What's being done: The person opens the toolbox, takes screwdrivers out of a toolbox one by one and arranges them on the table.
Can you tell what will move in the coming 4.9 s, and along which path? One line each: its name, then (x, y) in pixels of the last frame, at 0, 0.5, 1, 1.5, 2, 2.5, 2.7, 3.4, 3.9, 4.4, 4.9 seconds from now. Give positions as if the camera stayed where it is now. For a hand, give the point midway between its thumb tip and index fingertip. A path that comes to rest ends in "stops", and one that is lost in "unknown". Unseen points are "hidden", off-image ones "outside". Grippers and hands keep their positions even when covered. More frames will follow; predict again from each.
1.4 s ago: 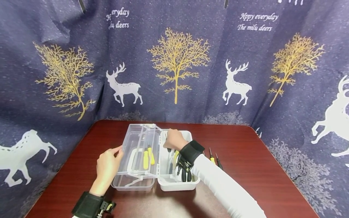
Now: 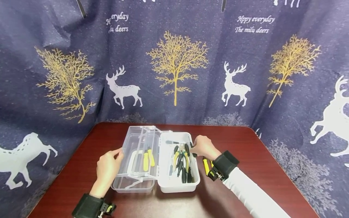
black-handled screwdriver: (194, 151) (204, 149) (213, 149) (218, 149) (224, 150) (228, 153) (228, 155) (228, 161) (226, 164) stops
right hand: (195, 152) (206, 154) (214, 154) (219, 153) (225, 154) (229, 156) (229, 158) (229, 165) (227, 168) stops

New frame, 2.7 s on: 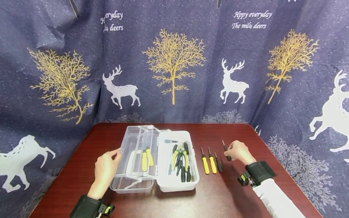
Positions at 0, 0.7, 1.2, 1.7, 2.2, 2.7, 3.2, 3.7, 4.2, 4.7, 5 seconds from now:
black-handled screwdriver: (227, 153) (227, 159) (224, 162) stops
right hand: (228, 156) (228, 163) (226, 166) (226, 167) (226, 167) (225, 167) (226, 164) (219, 157) (201, 149) (183, 147) (188, 147)

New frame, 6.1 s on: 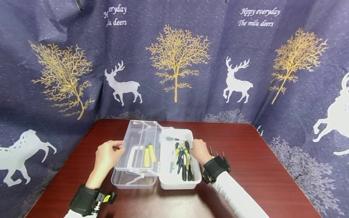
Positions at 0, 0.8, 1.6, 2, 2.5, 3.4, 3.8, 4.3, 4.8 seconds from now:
yellow-handled screwdriver: (147, 155) (147, 155) (147, 155) (147, 155) (147, 155) (167, 161) (165, 161) (165, 162) (163, 159)
right hand: (193, 151) (193, 151) (192, 152) (192, 151) (186, 144) (167, 153) (165, 155) (160, 153) (160, 155)

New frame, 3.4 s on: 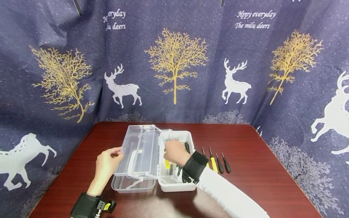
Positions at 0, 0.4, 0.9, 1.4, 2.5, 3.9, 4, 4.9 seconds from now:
yellow-handled screwdriver: (167, 162) (165, 163) (165, 163) (163, 161) (163, 156) (186, 151) (188, 150) (210, 148)
right hand: (167, 155) (164, 157) (160, 155) (160, 156) (161, 155) (186, 151) (189, 151) (212, 149)

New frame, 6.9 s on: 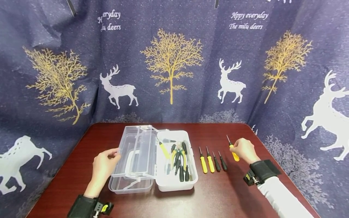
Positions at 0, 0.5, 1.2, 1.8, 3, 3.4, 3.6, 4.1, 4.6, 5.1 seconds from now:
yellow-handled screwdriver: (233, 151) (232, 156) (230, 161) stops
right hand: (234, 151) (232, 157) (231, 160) (230, 161) (231, 162) (230, 161) (231, 159) (222, 146) (209, 139) (196, 138)

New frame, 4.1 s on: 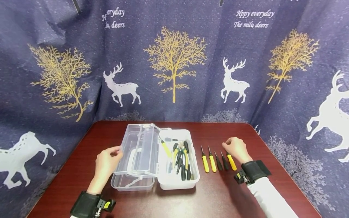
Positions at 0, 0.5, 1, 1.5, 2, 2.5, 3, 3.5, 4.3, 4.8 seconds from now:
right hand: (225, 145) (212, 139) (198, 138) (183, 140) (174, 143) (168, 145) (165, 149) (164, 149) stops

